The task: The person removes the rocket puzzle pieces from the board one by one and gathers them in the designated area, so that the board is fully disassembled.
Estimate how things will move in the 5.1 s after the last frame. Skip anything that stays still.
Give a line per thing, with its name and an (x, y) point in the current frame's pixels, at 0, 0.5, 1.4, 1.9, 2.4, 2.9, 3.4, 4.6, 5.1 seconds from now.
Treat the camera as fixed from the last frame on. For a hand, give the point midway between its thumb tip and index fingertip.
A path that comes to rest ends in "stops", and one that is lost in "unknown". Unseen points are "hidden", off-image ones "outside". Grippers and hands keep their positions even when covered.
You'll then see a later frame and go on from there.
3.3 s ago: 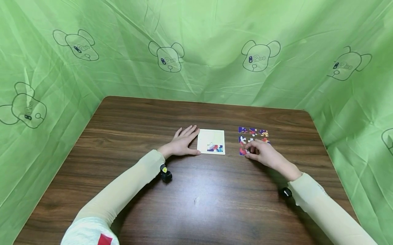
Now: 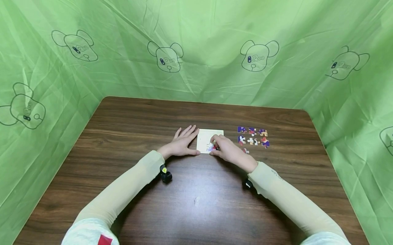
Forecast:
white and purple puzzle piece: (210, 147) (210, 147) (210, 147) (211, 146) (220, 146) (241, 150) (255, 153) stops
right hand: (209, 149) (210, 148) (210, 147) (211, 145) (221, 147) (244, 150) (257, 154) stops

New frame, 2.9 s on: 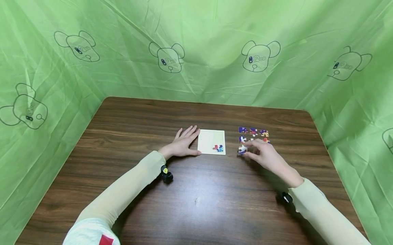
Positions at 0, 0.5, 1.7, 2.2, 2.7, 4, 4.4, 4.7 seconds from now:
white and purple puzzle piece: (242, 150) (256, 154) (255, 152) stops
right hand: (245, 151) (259, 155) (259, 154) (259, 154) (257, 152) (218, 150) stops

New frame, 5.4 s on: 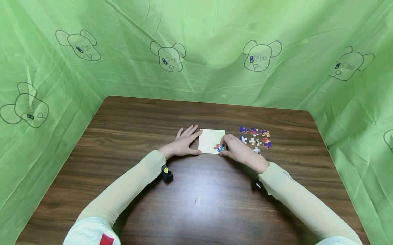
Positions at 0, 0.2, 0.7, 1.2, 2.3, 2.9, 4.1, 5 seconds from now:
red and blue puzzle piece: (219, 148) (220, 148) (218, 148) (221, 148) (222, 147) (247, 150) (270, 156) (268, 155)
right hand: (220, 151) (221, 149) (220, 148) (222, 147) (222, 150) (247, 150) (273, 157) (271, 157)

